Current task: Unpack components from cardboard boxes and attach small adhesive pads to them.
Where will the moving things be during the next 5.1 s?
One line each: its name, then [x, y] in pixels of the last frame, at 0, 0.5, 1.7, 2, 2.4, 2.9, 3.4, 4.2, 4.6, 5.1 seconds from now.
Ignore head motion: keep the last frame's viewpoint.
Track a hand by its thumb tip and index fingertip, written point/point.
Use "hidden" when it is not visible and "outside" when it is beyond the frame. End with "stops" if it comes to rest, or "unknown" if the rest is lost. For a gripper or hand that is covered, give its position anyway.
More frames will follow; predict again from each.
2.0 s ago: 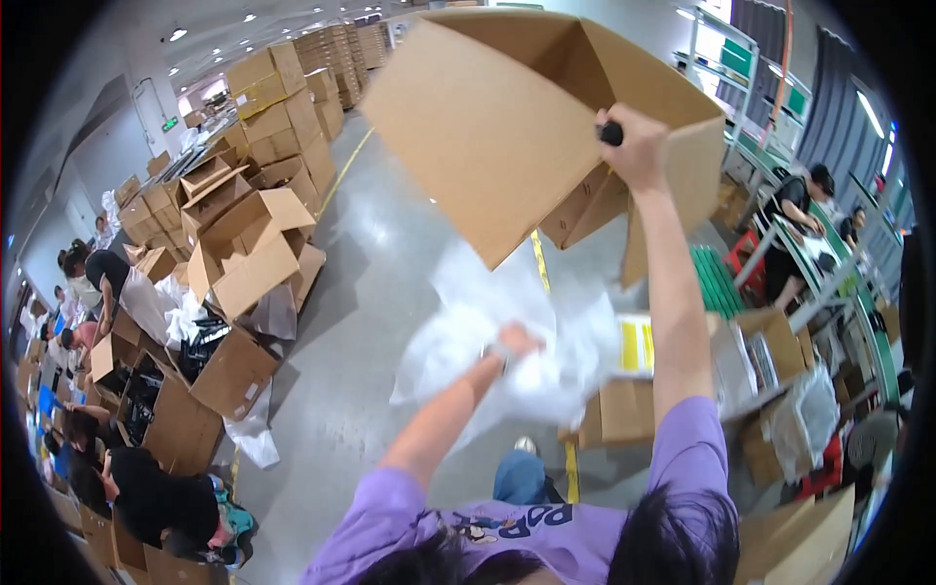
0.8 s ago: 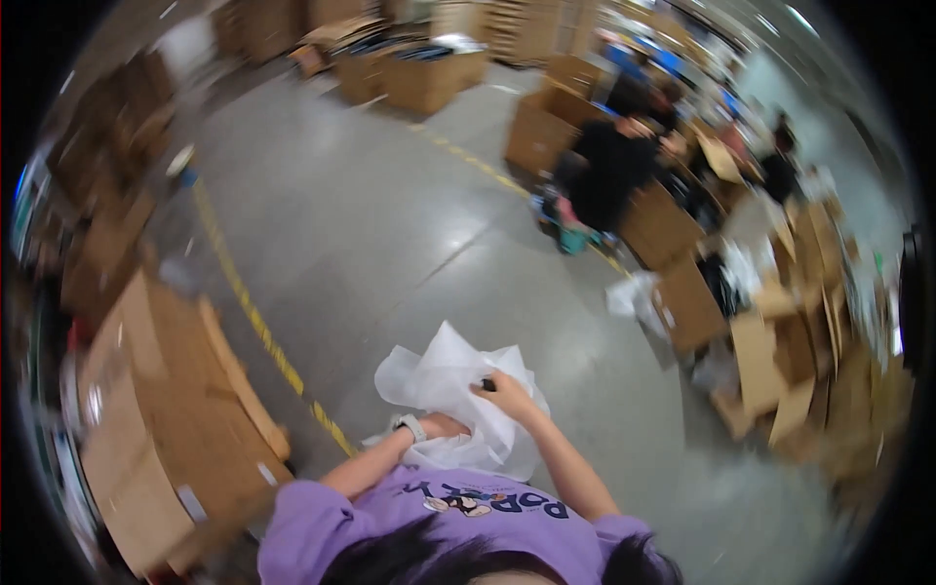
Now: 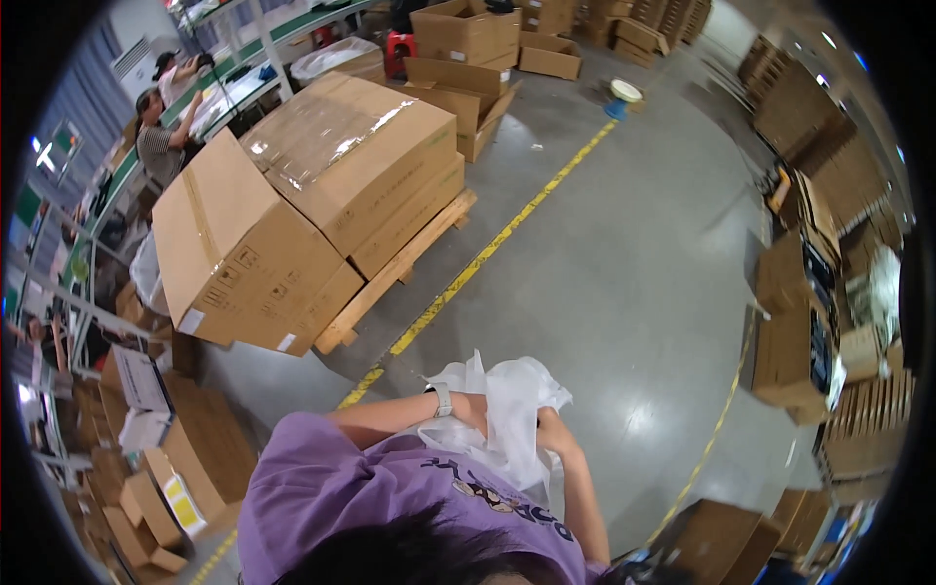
bunch of white foam wrapping: [500, 417] [582, 210] [453, 51] [425, 47] [403, 23] [388, 16] [341, 15] [339, 62] [349, 40] [355, 37]
black utility knife: [567, 391] [654, 256] hidden hidden [451, 65] [468, 32] [474, 35] [484, 36] [473, 35] [496, 104]
left hand: [504, 434]/[518, 401] [572, 250]/[583, 244] [457, 91]/[448, 98] [435, 84]/[426, 92] [398, 57]/[391, 64] [362, 35]/[355, 40] [334, 17]/[330, 20] [343, 88]/[339, 90] [347, 60]/[344, 60] [408, 89]/[408, 93]
right hand: [519, 430]/[517, 417] [643, 258]/[647, 265] [530, 92]/[532, 93] [489, 86]/[493, 89] [450, 65]/[455, 66] [465, 34]/[469, 30] [477, 35]/[476, 32] [483, 37]/[488, 29] [474, 34]/[479, 34] [491, 100]/[497, 107]

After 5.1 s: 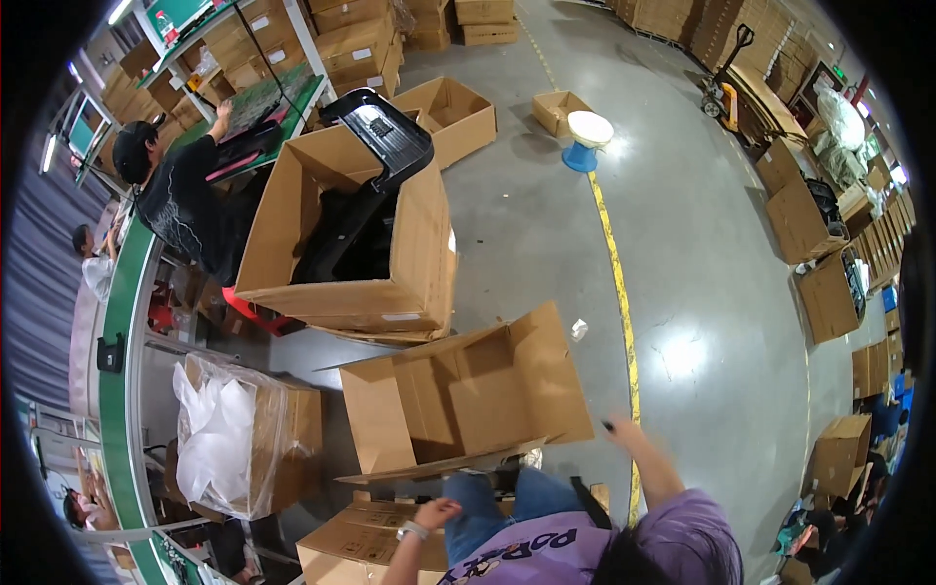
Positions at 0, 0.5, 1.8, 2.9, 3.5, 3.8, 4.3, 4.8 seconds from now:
black utility knife: [608, 427] [678, 439] [735, 265] [583, 91] [566, 82] [559, 78] [519, 13] [505, 52]
large empty taped cardboard box: [446, 120] [446, 120] [446, 120] [446, 120] [438, 129] [440, 99] [477, 49] [466, 67]
left hand: [457, 510]/[458, 508] [530, 414]/[532, 416] [793, 43]/[780, 11] [532, 126]/[532, 129] [498, 110]/[489, 114] [486, 72]/[482, 75] [468, 28]/[466, 33] [490, 84]/[490, 88]
right hand: [600, 432]/[608, 427] [667, 442]/[671, 453] [731, 267]/[732, 274] [581, 93]/[583, 94] [577, 102]/[579, 104] [555, 80]/[558, 82] [515, 14]/[512, 19] [501, 53]/[506, 55]

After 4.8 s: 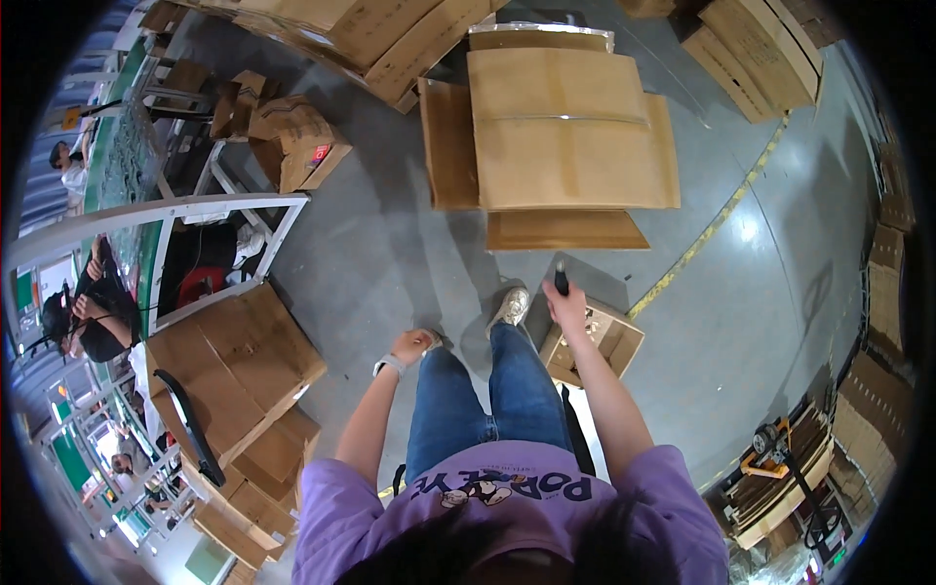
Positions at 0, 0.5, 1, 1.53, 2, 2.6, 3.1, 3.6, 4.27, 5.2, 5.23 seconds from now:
black utility knife: [562, 282] [587, 252] [529, 136] [528, 135] [675, 146] [591, 101] [603, 124] [624, 191] [627, 202] [591, 152] [590, 150]
large empty taped cardboard box: [556, 132] [556, 132] [556, 132] [556, 132] [556, 132] [575, 135] [584, 144] [577, 168] [597, 134] [566, 140] [567, 139]
left hand: [427, 339]/[428, 336] [449, 294]/[451, 292] [444, 249]/[449, 251] [465, 275]/[471, 274] [486, 193]/[485, 192] [578, 148]/[570, 131] [612, 212]/[601, 205] [529, 112]/[531, 125] [573, 37]/[573, 42] [533, 173]/[538, 168] [533, 164]/[538, 153]
right hand: [548, 283]/[553, 291] [583, 261]/[588, 262] [528, 136]/[535, 135] [542, 137]/[542, 141] [682, 147]/[683, 149] [597, 120]/[600, 99] [601, 126]/[612, 123] [620, 191]/[626, 195] [624, 201]/[631, 207] [591, 160]/[600, 149] [596, 160]/[605, 150]

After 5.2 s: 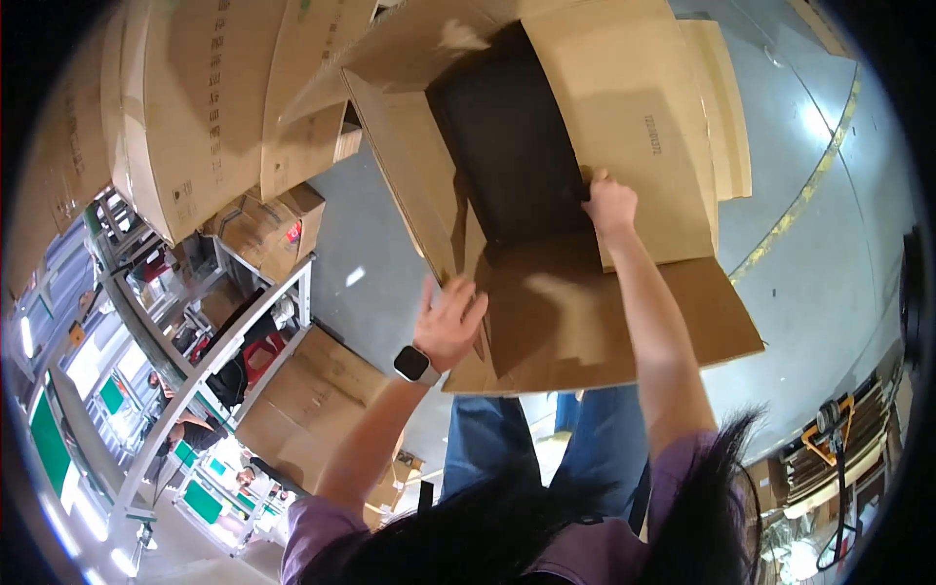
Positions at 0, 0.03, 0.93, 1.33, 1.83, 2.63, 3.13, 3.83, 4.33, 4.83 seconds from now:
black utility knife: [588, 190] [583, 193] [890, 379] hidden [721, 579] [785, 560] hidden hidden hidden [853, 457]
large empty taped cardboard box: [541, 190] [541, 194] [587, 288] [709, 492] [775, 509] hidden hidden hidden hidden [854, 475]
left hand: [475, 321]/[480, 313] [471, 313]/[472, 298] [388, 387]/[391, 352] [422, 483]/[429, 475] [705, 515]/[740, 526] unknown
right hand: [589, 204]/[601, 181] [595, 209]/[609, 187] [864, 381]/[859, 390] unknown

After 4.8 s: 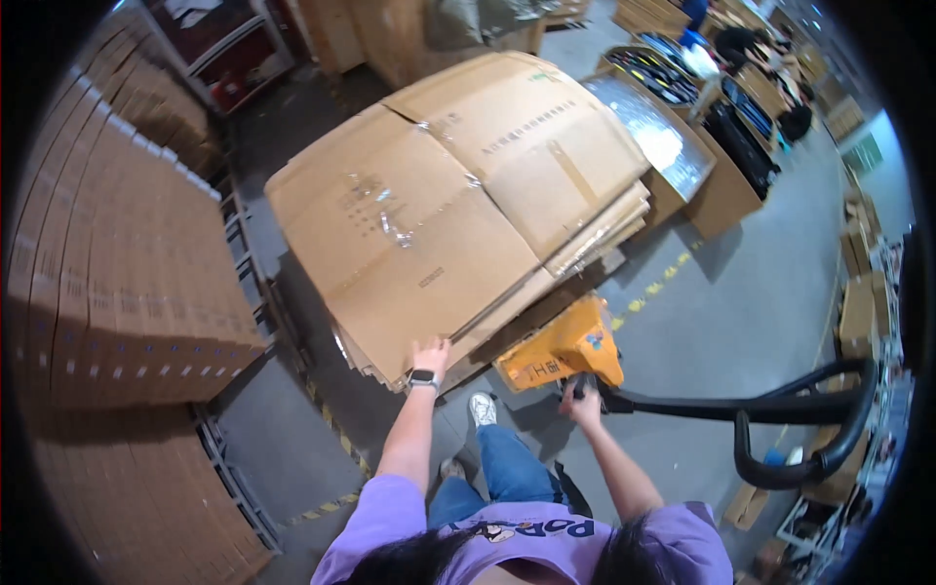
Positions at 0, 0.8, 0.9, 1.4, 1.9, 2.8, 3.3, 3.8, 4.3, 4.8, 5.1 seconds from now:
black utility knife: [581, 388] outside outside outside outside outside outside outside outside outside outside
large empty taped cardboard box: [453, 205] [635, 230] stops
left hand: [451, 353]/[453, 344] [453, 424]/[450, 421] [481, 433]/[476, 429] outside unknown
right hand: [579, 388]/[583, 392] outside outside outside outside outside outside outside outside outside outside

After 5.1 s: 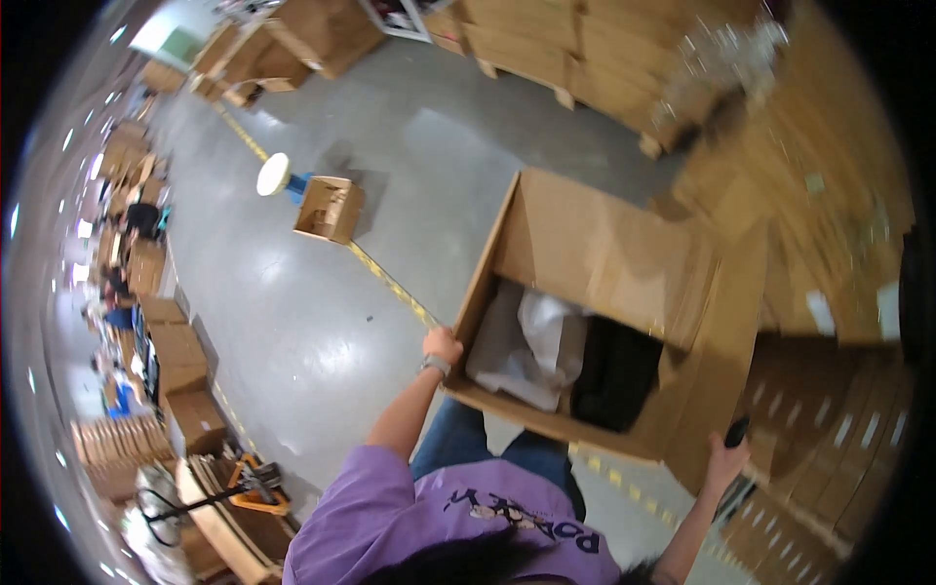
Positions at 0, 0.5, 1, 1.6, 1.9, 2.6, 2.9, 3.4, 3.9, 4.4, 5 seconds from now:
black utility knife: [736, 433] [603, 225] [461, 75] [389, 10] [376, 10] [427, 67] [407, 77] [402, 56] outside outside hidden
cardboard box with black parts and white wrap: [600, 322] [426, 205] [364, 108] [331, 70] [317, 72] [333, 91] [342, 80] stops
left hand: [453, 341]/[451, 339] [336, 271]/[336, 270] [297, 175]/[297, 176] [288, 107]/[288, 108] [289, 100]/[289, 101] [350, 124]/[351, 127] [375, 103]/[370, 106] [373, 99]/[373, 105] [347, 92]/[349, 96] [304, 7]/[298, 13] outside
right hand: [715, 435]/[726, 435] [576, 246]/[587, 227] [449, 91]/[455, 83] [384, 23]/[388, 20] [372, 22]/[376, 19] [421, 71]/[425, 74] [400, 79]/[409, 82] [397, 55]/[407, 58] outside outside outside

